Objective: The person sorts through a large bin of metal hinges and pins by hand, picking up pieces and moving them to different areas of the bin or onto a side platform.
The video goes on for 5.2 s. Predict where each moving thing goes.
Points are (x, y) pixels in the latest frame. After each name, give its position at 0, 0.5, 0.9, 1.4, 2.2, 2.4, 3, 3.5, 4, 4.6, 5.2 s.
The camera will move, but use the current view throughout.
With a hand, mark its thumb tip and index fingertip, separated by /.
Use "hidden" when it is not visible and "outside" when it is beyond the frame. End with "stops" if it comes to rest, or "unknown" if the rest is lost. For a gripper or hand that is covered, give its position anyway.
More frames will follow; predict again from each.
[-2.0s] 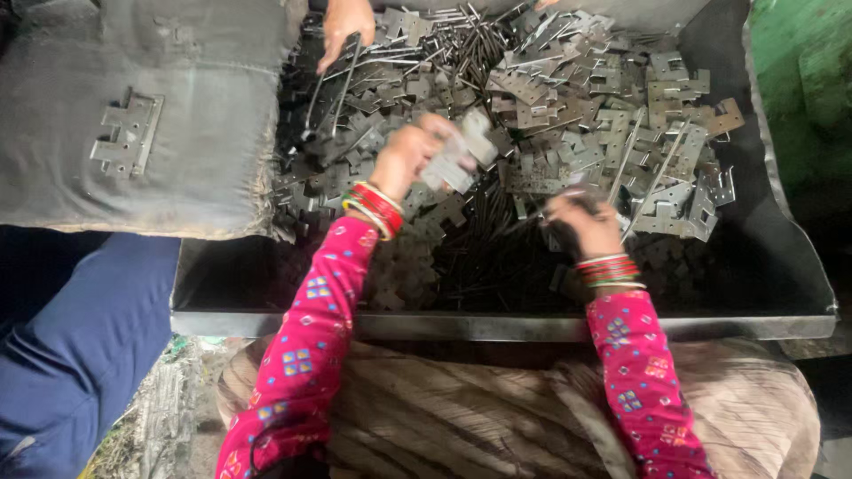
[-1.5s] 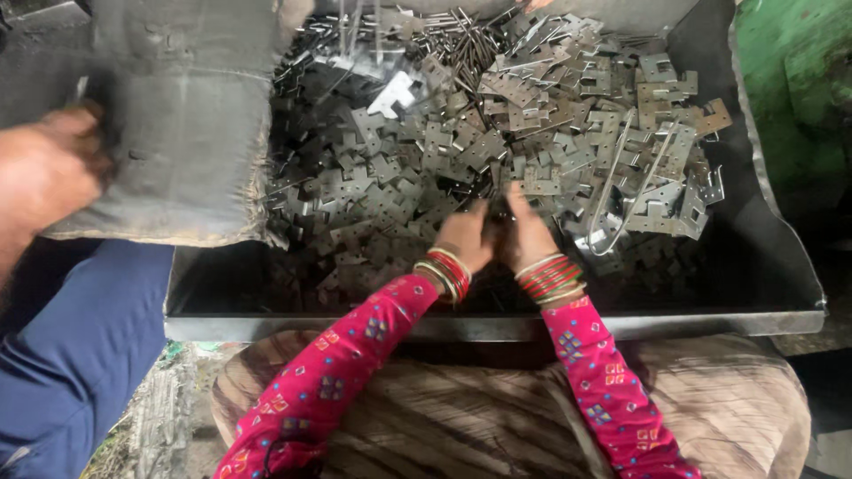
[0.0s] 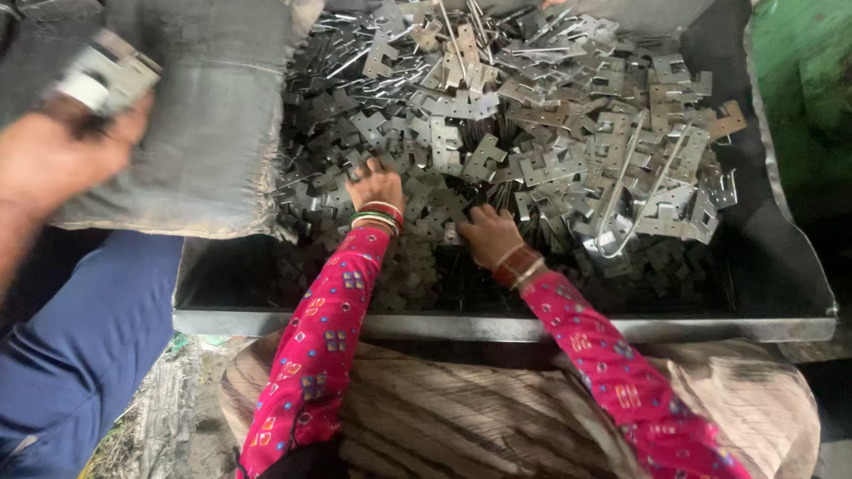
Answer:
notched steel hinge leaf: hidden (407, 151) (467, 195) (374, 168) (182, 112) hidden hidden hidden hidden hidden hidden
dark steel hinge leaf: (455, 232) (549, 227) (478, 211) (385, 180) (200, 117) hidden hidden hidden hidden hidden hidden
notched steel hinge leaf: hidden hidden hidden (445, 151) (441, 148) (426, 150) (478, 195) (196, 97) (181, 92) hidden hidden
dark steel hinge leaf: hidden hidden hidden (519, 172) (452, 238) (500, 221) (492, 217) (214, 98) (203, 95) hidden hidden
notched steel hinge leaf: hidden hidden hidden hidden hidden hidden hidden hidden hidden (428, 150) (461, 155)
notched steel hinge leaf: hidden hidden hidden hidden hidden hidden hidden hidden (598, 214) (452, 267) (530, 228)
left hand: (391, 187)/(387, 179) (400, 115)/(417, 121) (461, 198)/(459, 188) (203, 93)/(157, 55) (445, 181)/(412, 152) (422, 130)/(430, 131) (479, 208)/(466, 200) (201, 102)/(182, 76) (423, 190)/(420, 177) (419, 154)/(415, 148) (457, 143)/(459, 146)
right hand: (472, 243)/(464, 232) (556, 192)/(542, 194) (500, 193)/(475, 202) (515, 195)/(519, 170) (451, 252)/(461, 240) (488, 239)/(486, 220) (519, 195)/(484, 198) (556, 211)/(550, 185) (618, 186)/(609, 193) (471, 278)/(458, 265) (543, 203)/(522, 197)

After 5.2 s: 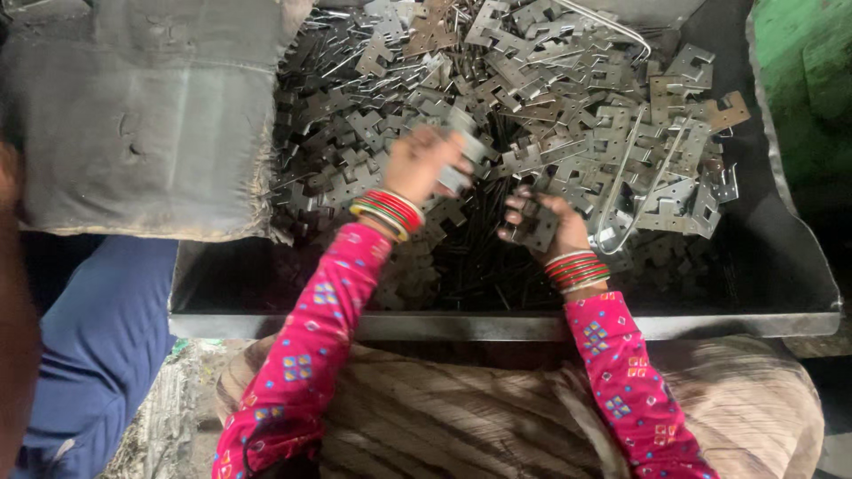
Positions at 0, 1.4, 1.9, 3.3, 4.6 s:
notched steel hinge leaf: (461, 150) (137, 120) stops
notched steel hinge leaf: (532, 222) (163, 123) stops
notched steel hinge leaf: hidden (429, 179) (437, 151) (176, 62) (124, 126)
notched steel hinge leaf: hidden (549, 203) (453, 239) (191, 65) (148, 127)
left hand: (456, 139)/(458, 141) (442, 210)/(440, 201) (436, 146)/(420, 139) (177, 95)/(175, 90) (446, 157)/(441, 159)
right hand: (545, 197)/(524, 191) (600, 177)/(549, 175) (461, 248)/(466, 241) (510, 208)/(529, 192) (489, 172)/(495, 170)

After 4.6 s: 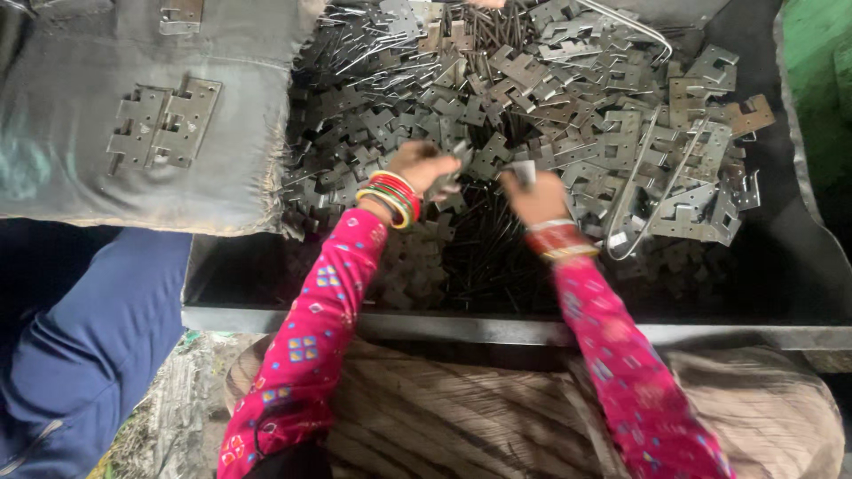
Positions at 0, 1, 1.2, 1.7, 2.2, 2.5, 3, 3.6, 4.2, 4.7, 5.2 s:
notched steel hinge leaf: (449, 170) (490, 193) (374, 91) (161, 117) (161, 117) (161, 117) (161, 117) hidden hidden hidden hidden
notched steel hinge leaf: (522, 174) (503, 206) (387, 94) (183, 119) (183, 119) (183, 119) (183, 119) hidden hidden hidden hidden
notched steel hinge leaf: hidden hidden hidden hidden hidden (491, 169) (469, 171) (418, 150) (222, 74) (183, 127) (183, 127)
notched steel hinge leaf: hidden hidden hidden hidden hidden hidden (525, 154) (573, 195) (233, 72) (206, 131) (206, 131)
notched steel hinge leaf: hidden hidden hidden hidden hidden hidden hidden hidden hidden (625, 190) (645, 156)
notched steel hinge leaf: hidden hidden hidden (545, 162) (665, 179) (579, 169) hidden hidden hidden hidden hidden
left hand: (459, 159)/(455, 161) (489, 200)/(489, 186) (383, 125)/(377, 116) (313, 105)/(284, 67) (486, 179)/(487, 169) (484, 189)/(488, 180) (461, 191)/(455, 165) (407, 136)/(415, 135) (237, 124)/(212, 98) (444, 171)/(451, 149) (466, 189)/(465, 181)
right hand: (503, 175)/(510, 172) (524, 180)/(503, 188) (532, 177)/(550, 178) (562, 159)/(565, 159) (693, 177)/(674, 165) (571, 159)/(563, 168) (514, 170)/(530, 165) (598, 164)/(585, 162) (566, 183)/(602, 180) (592, 188)/(612, 184) (616, 197)/(620, 174)

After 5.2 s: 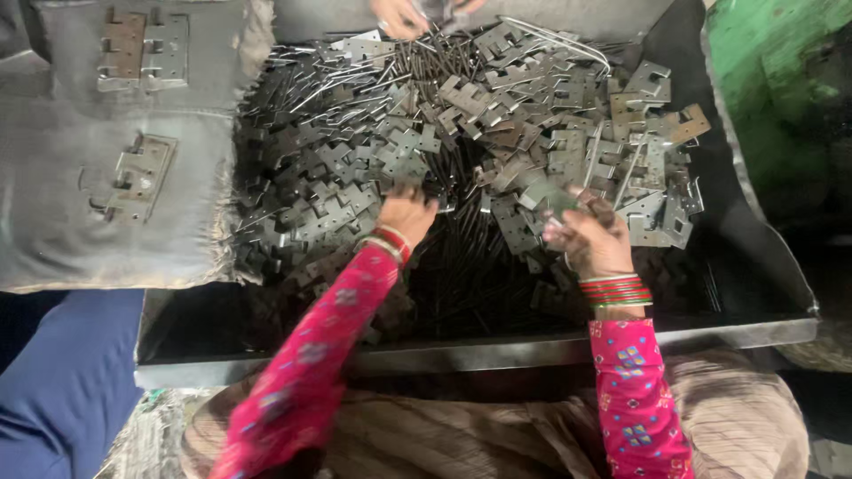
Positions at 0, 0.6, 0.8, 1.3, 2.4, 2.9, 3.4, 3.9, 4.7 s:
notched steel hinge leaf: (406, 173) (389, 208) (383, 190) (422, 211) (117, 173) (117, 173) hidden hidden hidden
notched steel hinge leaf: (551, 202) (441, 201) (443, 199) (472, 240) (111, 177) (111, 177) (111, 177) hidden hidden
notched steel hinge leaf: hidden hidden hidden hidden hidden (409, 216) (395, 161) (389, 167) (91, 180)
notched steel hinge leaf: hidden hidden hidden hidden (551, 214) (463, 198) (524, 221) (403, 171) (118, 182)
left hand: (429, 212)/(427, 204) (362, 182)/(386, 185) (372, 186)/(371, 152) (429, 211)/(426, 204) (393, 231)/(394, 231) (408, 229)/(406, 213) (384, 160)/(386, 145) (374, 206)/(372, 182) (346, 204)/(344, 202)
right hand: (567, 214)/(570, 191) (445, 208)/(452, 198) (452, 206)/(459, 201) (494, 216)/(479, 219) (596, 201)/(583, 196) (453, 198)/(466, 200) (537, 182)/(528, 187) (454, 220)/(455, 213) (485, 197)/(495, 187)

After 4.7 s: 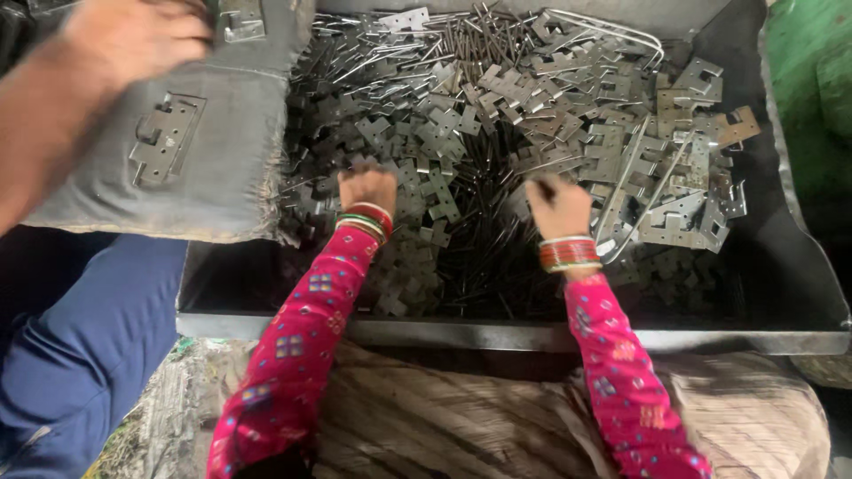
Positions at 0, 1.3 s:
dark steel hinge leaf: (532, 196) (555, 220)
left hand: (384, 184)/(382, 182) (449, 172)/(445, 155)
right hand: (526, 187)/(535, 178) (562, 194)/(553, 195)

